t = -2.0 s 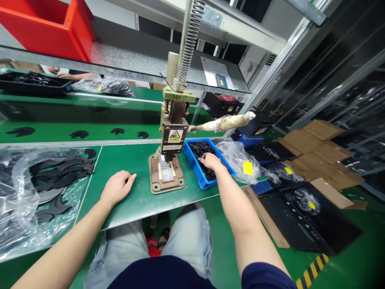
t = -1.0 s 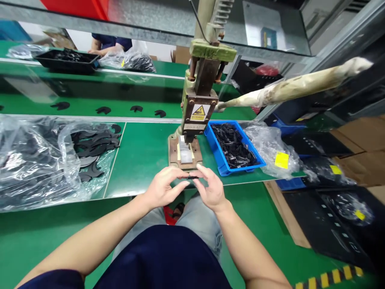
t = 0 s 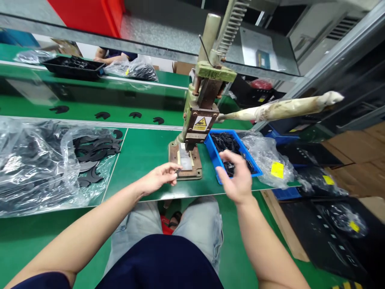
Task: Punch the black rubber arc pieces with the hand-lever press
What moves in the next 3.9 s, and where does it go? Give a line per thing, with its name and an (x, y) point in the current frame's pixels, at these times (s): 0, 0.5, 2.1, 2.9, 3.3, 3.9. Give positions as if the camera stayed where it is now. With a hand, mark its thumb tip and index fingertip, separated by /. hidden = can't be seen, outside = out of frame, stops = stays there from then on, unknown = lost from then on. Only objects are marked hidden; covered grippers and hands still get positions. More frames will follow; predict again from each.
tape-wrapped press lever: (282, 108) (277, 109) hidden (231, 155) (231, 155) (229, 152)
thin black strip: (179, 170) (184, 155) hidden hidden hidden (184, 155)
black rubber arc piece: (91, 177) (91, 177) (89, 171) (179, 150) (182, 150) (184, 152)
left hand: (179, 176)/(181, 169) (181, 155)/(182, 156) (96, 171)/(89, 166) (183, 153)/(176, 153) (186, 152)/(181, 156) (168, 154)/(170, 155)
right hand: (218, 169)/(225, 152) (271, 100)/(254, 101) unknown

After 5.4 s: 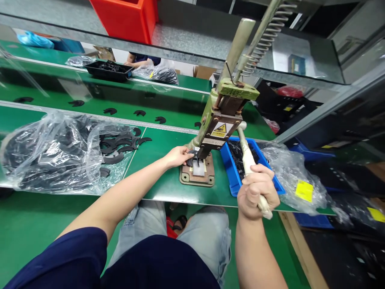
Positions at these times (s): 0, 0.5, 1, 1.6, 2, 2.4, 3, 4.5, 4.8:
tape-wrapped press lever: (250, 165) (250, 165) (322, 114) (320, 124) stops
thin black strip: (198, 161) (198, 161) (198, 160) (196, 167) (200, 183) (196, 176) (199, 179) hidden hidden
black rubber arc piece: (198, 157) (198, 157) (198, 158) (198, 165) (202, 180) (194, 178) (199, 176) hidden hidden
black rubber arc piece: (190, 158) (191, 159) (191, 161) (188, 169) (188, 181) (188, 180) (194, 179) hidden hidden
left hand: (195, 156)/(189, 157) (197, 157)/(188, 156) (198, 156)/(192, 157) (195, 163)/(185, 165) (199, 175)/(187, 176) (194, 174)/(187, 173) (199, 180)/(187, 186) (170, 159)/(167, 157) (170, 159)/(167, 157)
right hand: (254, 187)/(247, 192) (255, 187)/(247, 193) (299, 116)/(329, 86) (201, 173)/(205, 166) (194, 179)/(194, 180) (198, 184)/(195, 182) (200, 189)/(197, 187) unknown

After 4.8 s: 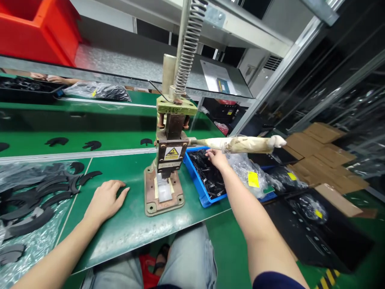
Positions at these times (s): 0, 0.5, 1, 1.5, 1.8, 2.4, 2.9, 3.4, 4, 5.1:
tape-wrapped press lever: (238, 144) (238, 144) (238, 144) (238, 144) (238, 144) (238, 144) (239, 149) (200, 179) (203, 181) (204, 183)
thin black strip: hidden hidden (212, 177) (164, 230) (162, 233) (152, 185) (161, 182) hidden hidden hidden
black rubber arc piece: (89, 177) (89, 177) (89, 177) (89, 177) (89, 177) (89, 177) (89, 177) (89, 177) (105, 173) (156, 182)
left hand: (128, 189)/(125, 187) (128, 188)/(125, 187) (124, 190)/(123, 188) (160, 237)/(163, 225) (160, 237)/(163, 229) (153, 185)/(151, 183) (159, 182)/(163, 182) (144, 178)/(147, 174) (106, 178)/(106, 173) (161, 176)/(153, 181)
right hand: (203, 153)/(205, 152) (205, 174)/(208, 171) (212, 178)/(210, 175) (172, 219)/(172, 218) (170, 221)/(170, 221) (200, 177)/(202, 171) (218, 143)/(216, 146) (199, 195)/(202, 198) (201, 203)/(200, 200) (205, 205)/(203, 205)

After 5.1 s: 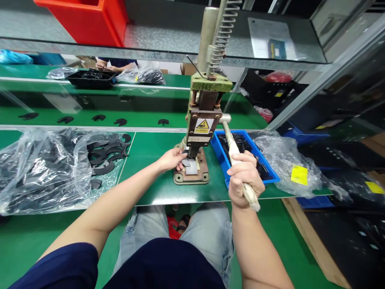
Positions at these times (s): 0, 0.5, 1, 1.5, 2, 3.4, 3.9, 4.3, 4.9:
tape-wrapped press lever: (236, 159) (238, 158) (232, 157) (233, 155) (232, 157) (232, 157) (280, 106) (287, 106) (287, 106)
thin black strip: hidden hidden (186, 158) (186, 158) (186, 158) (186, 158) (186, 157) (178, 173) (183, 188)
black rubber arc piece: (185, 158) (187, 156) (187, 155) (187, 155) (187, 155) (187, 155) (186, 153) (180, 169) (185, 184)
black rubber arc piece: (104, 169) (104, 169) (104, 169) (104, 165) (146, 162) (181, 157) (181, 160) (170, 175) (173, 185)
left hand: (190, 154)/(183, 157) (192, 155)/(188, 157) (178, 159)/(179, 160) (105, 171)/(100, 166) (146, 164)/(149, 162) (187, 155)/(180, 158) (188, 153)/(181, 158) (179, 167)/(170, 171) (185, 177)/(175, 181)
right hand: (235, 179)/(232, 181) (237, 177)/(233, 182) (232, 175)/(234, 178) (232, 176)/(237, 179) (233, 175)/(233, 178) (235, 176)/(234, 180) (261, 116)/(294, 80) (189, 176)/(191, 168) (186, 183)/(185, 181)

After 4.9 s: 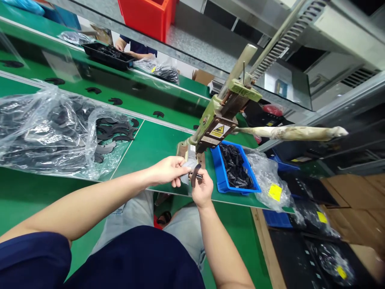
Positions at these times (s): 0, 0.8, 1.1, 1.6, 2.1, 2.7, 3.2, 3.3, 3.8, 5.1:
left hand: (197, 169)/(184, 172) (190, 170)/(188, 163) (187, 167)/(189, 167) (193, 167)/(182, 171) (186, 178)/(195, 176) (168, 157)/(166, 154) stops
right hand: (193, 175)/(191, 174) (195, 179)/(193, 176) (197, 180)/(194, 177) (193, 178)/(191, 176) (199, 175)/(196, 175) (238, 140)/(238, 143) (236, 151)/(238, 151) (234, 158)/(237, 157) (231, 170)/(234, 168) unknown

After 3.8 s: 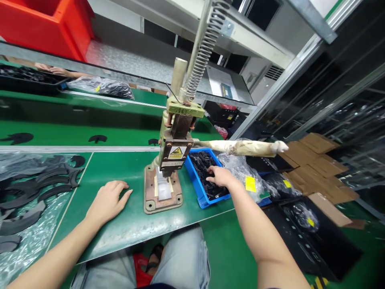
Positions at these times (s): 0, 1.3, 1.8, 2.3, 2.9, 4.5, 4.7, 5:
tape-wrapped press lever: (241, 148) (241, 148) (241, 148) (241, 148) (241, 148) (211, 185) (204, 182) (203, 181)
thin black strip: hidden hidden hidden hidden (159, 224) (159, 179) hidden hidden
left hand: (131, 191)/(128, 189) (132, 190)/(128, 189) (132, 188)/(129, 188) (130, 188)/(126, 188) (156, 234)/(161, 227) (156, 181)/(160, 182) (156, 181)/(159, 179) (95, 179)/(98, 172)

